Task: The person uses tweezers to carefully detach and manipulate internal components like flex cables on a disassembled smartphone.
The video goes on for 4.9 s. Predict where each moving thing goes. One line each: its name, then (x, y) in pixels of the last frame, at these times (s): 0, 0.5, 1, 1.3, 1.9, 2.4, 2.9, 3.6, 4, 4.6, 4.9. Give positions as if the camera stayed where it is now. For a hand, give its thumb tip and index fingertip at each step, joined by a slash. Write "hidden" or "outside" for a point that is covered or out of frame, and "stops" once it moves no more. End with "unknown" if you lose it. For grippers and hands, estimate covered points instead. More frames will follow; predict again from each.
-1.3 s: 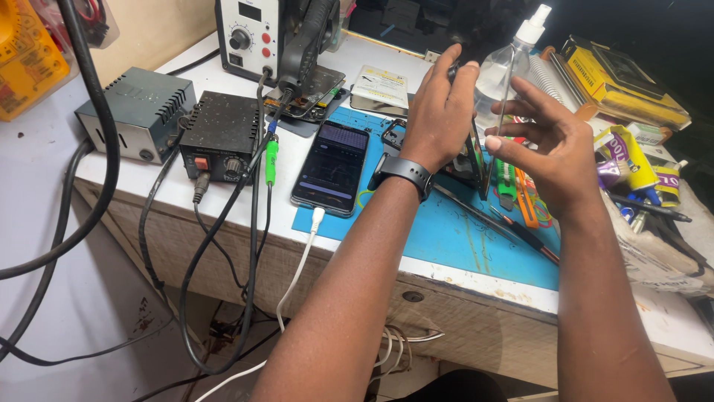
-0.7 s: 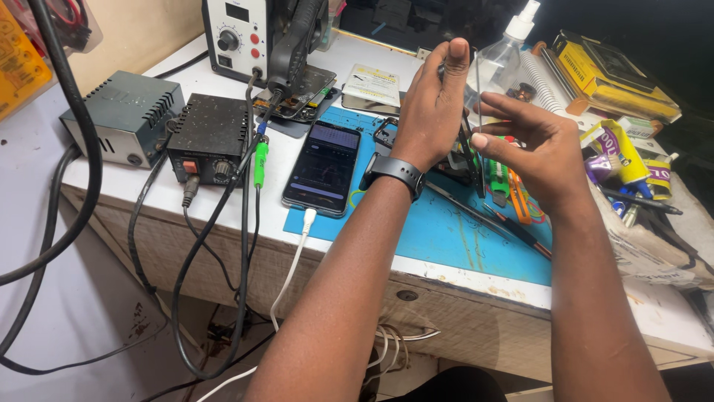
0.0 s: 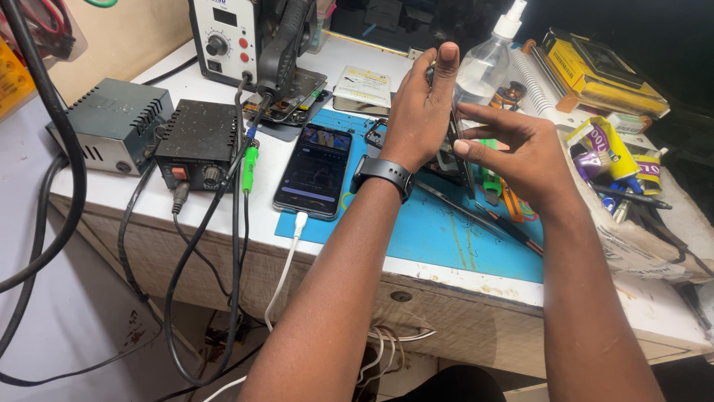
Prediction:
disassembled smartphone: (456, 134) (458, 140) (450, 127) (434, 115) (442, 99) (475, 82) (445, 80) (478, 119) (476, 124) stops
green phone circuit board: hidden hidden hidden hidden hidden (463, 46) (431, 49) (477, 76) (487, 81) (498, 78) (500, 77)
left hand: (450, 61)/(433, 53) (444, 52)/(449, 68) (394, 35)/(425, 63) (341, 62)/(401, 80) (383, 6)/(402, 57) outside/(412, 31) (394, 48)/(470, 67) (454, 63)/(512, 89) (463, 66)/(507, 98) stops
right hand: (459, 153)/(462, 108) (451, 157)/(455, 108) (468, 137)/(455, 118) (460, 160)/(460, 107) (467, 133)/(461, 99) (515, 98)/(478, 95) (497, 96)/(455, 107) (498, 76)/(491, 62) (509, 81)/(510, 79) (521, 74)/(519, 73) (525, 73)/(518, 76)

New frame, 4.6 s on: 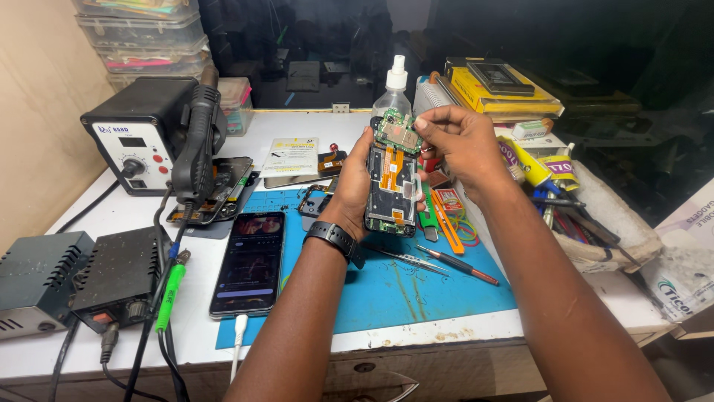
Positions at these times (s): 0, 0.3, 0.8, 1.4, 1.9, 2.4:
disassembled smartphone: (393, 179) (392, 179) (390, 179) (370, 173) (391, 186) (406, 186)
green phone circuit board: (398, 132) (400, 131) (400, 133) (363, 163) (389, 177) (403, 177)
left hand: (366, 127)/(419, 147) (362, 129)/(416, 147) (360, 128)/(415, 148) (320, 135)/(373, 135) (350, 132)/(411, 146) (364, 127)/(430, 153)
right hand: (416, 125)/(416, 122) (419, 123)/(417, 124) (417, 124)/(417, 123) (385, 175)/(389, 165) (393, 147)/(396, 139) (389, 152)/(391, 146)

